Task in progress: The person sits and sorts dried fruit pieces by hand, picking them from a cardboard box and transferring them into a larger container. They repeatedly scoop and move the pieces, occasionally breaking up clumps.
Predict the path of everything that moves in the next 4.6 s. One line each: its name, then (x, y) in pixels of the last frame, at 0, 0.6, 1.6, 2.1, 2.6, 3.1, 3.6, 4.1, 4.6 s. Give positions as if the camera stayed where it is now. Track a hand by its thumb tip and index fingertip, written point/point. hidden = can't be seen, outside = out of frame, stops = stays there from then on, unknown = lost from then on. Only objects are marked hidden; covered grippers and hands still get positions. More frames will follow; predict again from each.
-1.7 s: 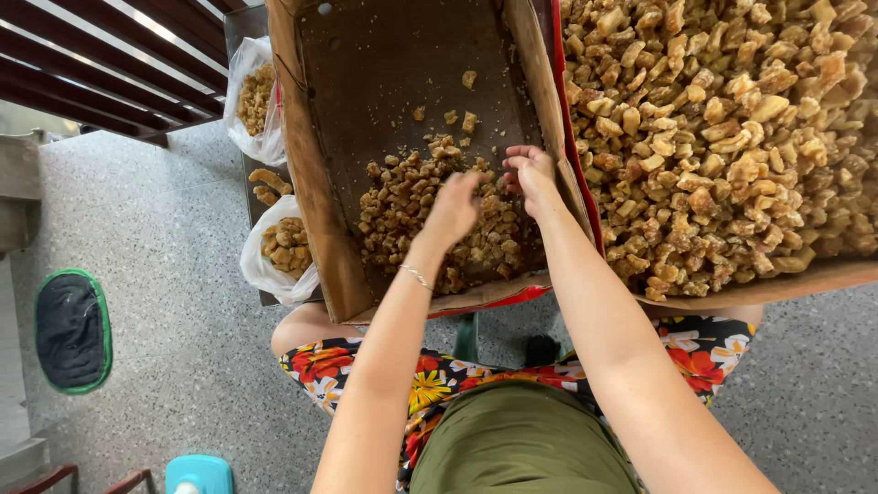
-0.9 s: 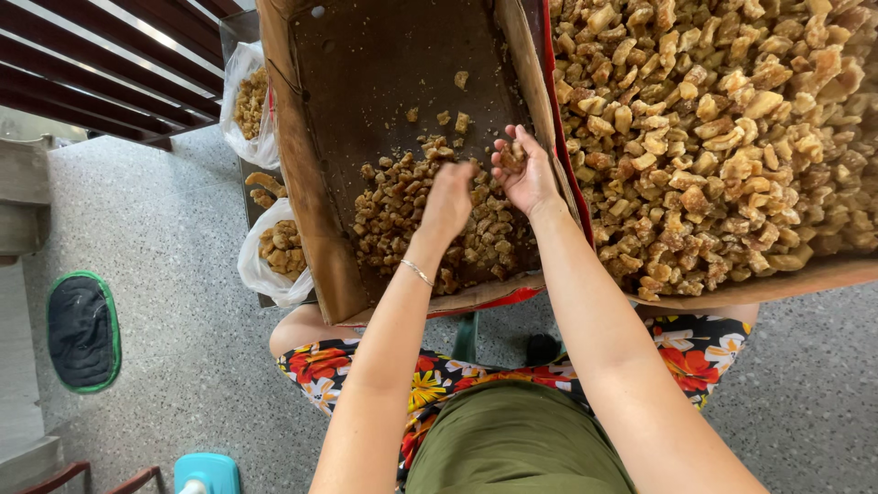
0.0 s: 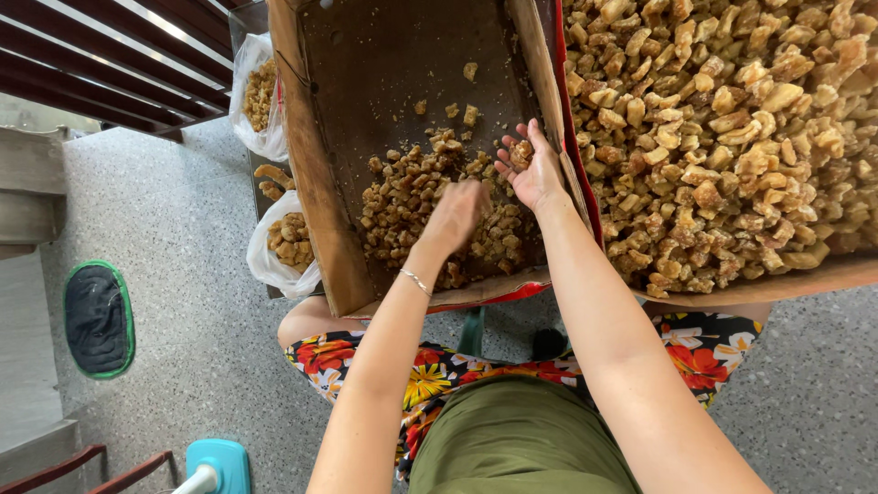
handful of dried fruit pieces: (521, 155) (506, 161) (509, 161) (522, 150) (520, 156) (510, 170) (515, 164) stops
left hand: (472, 205)/(481, 193) (485, 170)/(488, 154) (475, 179)/(479, 174) (488, 202)/(502, 192) (473, 184)/(474, 182) (434, 130)/(436, 117) (470, 118)/(470, 98) (416, 105)/(414, 91) (473, 79)/(477, 62)
right hand: (535, 122)/(520, 129) (526, 122)/(505, 134) (529, 118)/(504, 126) (535, 116)/(514, 120) (533, 120)/(513, 123) (512, 139)/(502, 146) (520, 139)/(513, 139) (520, 137)/(513, 135) (524, 132)/(513, 132)

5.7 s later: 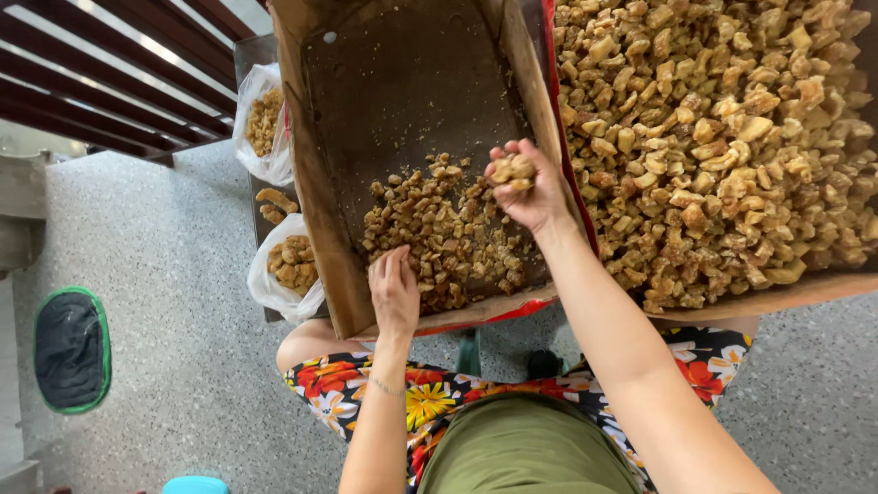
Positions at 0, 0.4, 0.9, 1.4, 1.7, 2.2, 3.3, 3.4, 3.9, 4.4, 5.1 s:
handful of dried fruit pieces: (513, 172) (765, 95) hidden hidden hidden hidden hidden hidden hidden hidden hidden
left hand: (407, 267)/(406, 249) (404, 265)/(393, 243) (387, 220)/(379, 204) (408, 189)/(413, 165) (402, 190)/(399, 173) (416, 198)/(416, 181) (446, 169)/(453, 143) (450, 175)/(455, 155) (405, 179)/(406, 163) (425, 155)/(427, 132) (415, 167)/(430, 146)
right hand: (526, 140)/(515, 148) (798, 49)/(789, 55) (528, 110)/(524, 122) (489, 158)/(486, 159) (486, 162)/(484, 162) (488, 162)/(485, 162) (507, 151)/(496, 155) (505, 147)/(496, 148) (506, 154)/(494, 158) (509, 150)/(485, 156) (522, 148)/(495, 156)

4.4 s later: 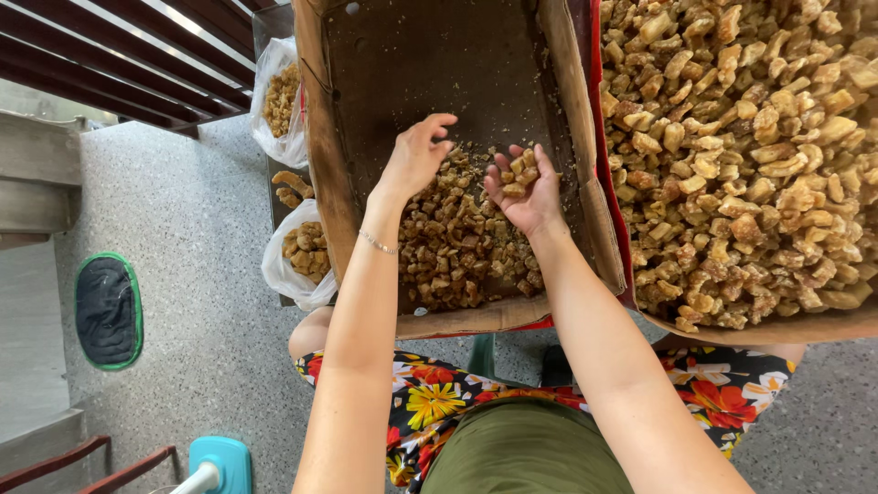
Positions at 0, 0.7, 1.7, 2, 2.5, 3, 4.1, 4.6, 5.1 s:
left hand: (448, 150)/(451, 124) (436, 159)/(453, 137) (473, 170)/(484, 151) (419, 161)/(426, 146) (383, 173)/(384, 163) (406, 187)/(404, 171) (375, 175)/(380, 162) (397, 184)/(395, 160) (412, 193)/(424, 168)

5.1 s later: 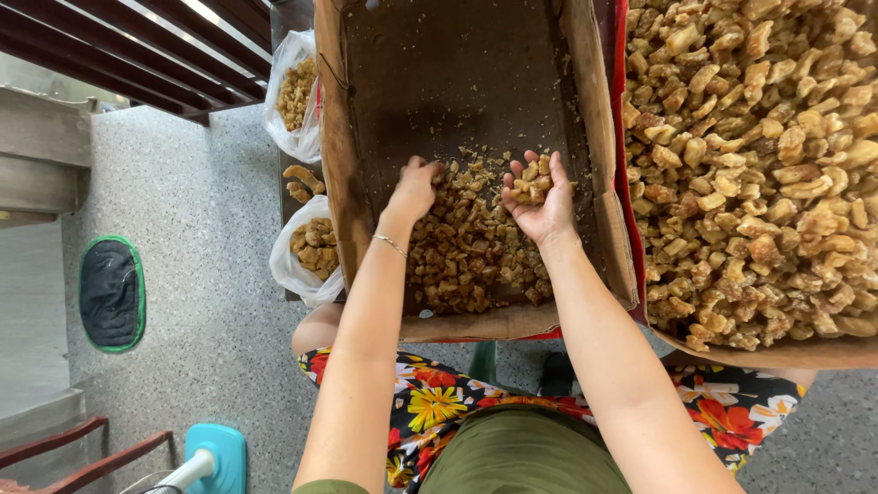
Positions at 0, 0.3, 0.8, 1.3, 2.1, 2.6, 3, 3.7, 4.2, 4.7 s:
handful of dried fruit pieces: (531, 182) (526, 182) (525, 184) (817, 131) hidden hidden hidden hidden hidden hidden
handful of dried fruit pieces: hidden hidden hidden hidden hidden hidden hidden hidden (453, 176) (403, 212)
left hand: (425, 192)/(438, 167) (443, 179)/(454, 162) (430, 204)/(441, 184) (450, 218)/(455, 204) (469, 187)/(472, 172) (496, 211)/(497, 202) (495, 173)/(499, 157) (489, 176)/(494, 163) (450, 162)/(461, 156) (407, 199)/(408, 190)
right hand: (557, 154)/(530, 155) (552, 157)/(523, 150) (546, 153)/(520, 156) (868, 82)/(844, 85) (532, 213)/(523, 187) (544, 179)/(544, 170) (542, 170)/(541, 166) (527, 183)/(528, 180) (526, 174)/(524, 157) (516, 169)/(523, 168)

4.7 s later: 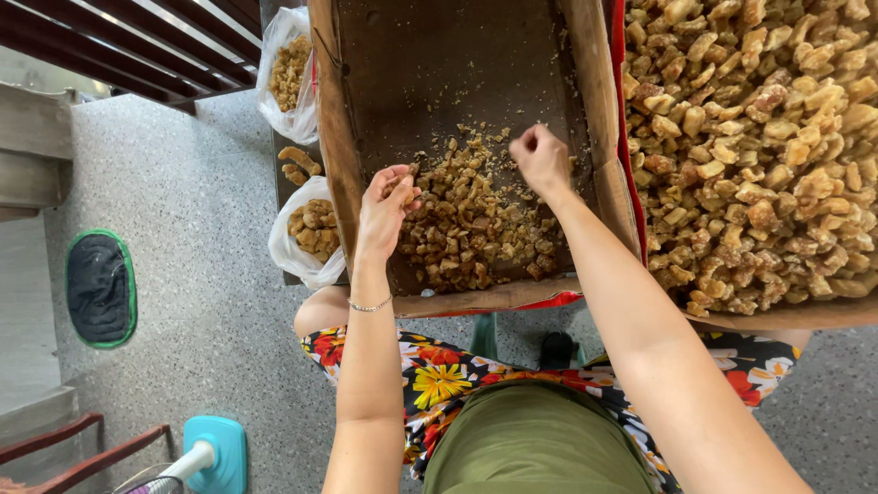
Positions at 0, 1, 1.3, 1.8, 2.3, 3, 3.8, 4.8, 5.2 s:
handful of dried fruit pieces: (405, 189) (528, 167) (509, 176) (499, 177) (497, 178) (507, 175) hidden hidden hidden
handful of dried fruit pieces: hidden hidden hidden hidden hidden hidden hidden (492, 180) (526, 175)
left hand: (409, 176)/(409, 167) (455, 195)/(453, 186) (428, 162)/(446, 170) (470, 185)/(486, 152) (483, 190)/(482, 175) (468, 256)/(473, 241) (409, 219)/(405, 190) (470, 159)/(476, 143) (459, 179)/(468, 160)
right hand: (516, 145)/(523, 145) (543, 134)/(529, 124) (530, 143)/(501, 139) (520, 147)/(489, 143) (518, 149)/(487, 145) (528, 142)/(500, 145) (736, 65)/(758, 46) (521, 152)/(493, 157) (547, 157)/(538, 148)

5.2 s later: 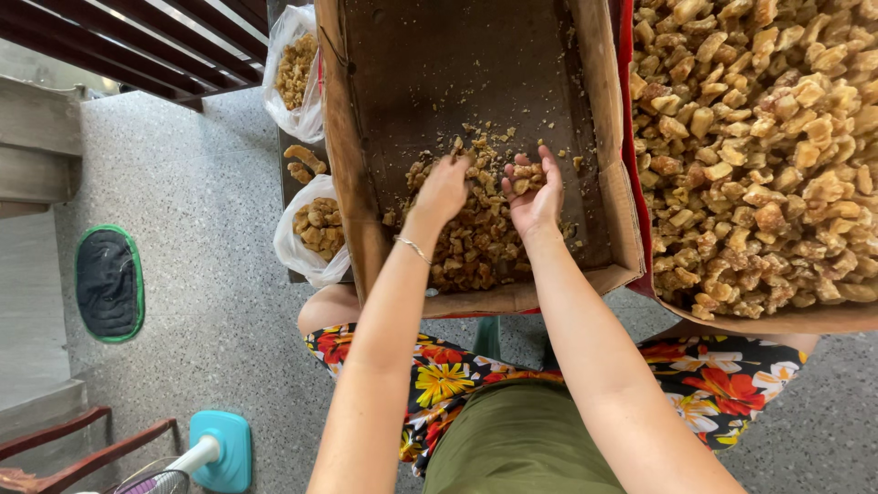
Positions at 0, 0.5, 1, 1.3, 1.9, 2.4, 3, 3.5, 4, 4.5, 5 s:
few dried fruit pieces: hidden hidden hidden hidden hidden hidden hidden hidden (670, 111) (520, 197) (564, 192)
left hand: (460, 180)/(469, 162) (466, 197)/(479, 171) (459, 186)/(469, 160) (466, 193)/(482, 170) (506, 187)/(518, 161) (439, 193)/(444, 177) (485, 202)/(493, 175) (479, 195)/(483, 184) (480, 206)/(501, 201) (507, 189)/(518, 166) (499, 222)/(514, 202)
right hand: (548, 159)/(540, 150) (555, 155)/(537, 156) (559, 155)/(541, 154) (549, 157)/(539, 154) (537, 152)/(505, 147) (529, 148)/(511, 150) (837, 74)/(862, 66) (761, 117)/(785, 79) (673, 120)/(677, 107) (530, 163)/(512, 173) (575, 164)/(568, 168)

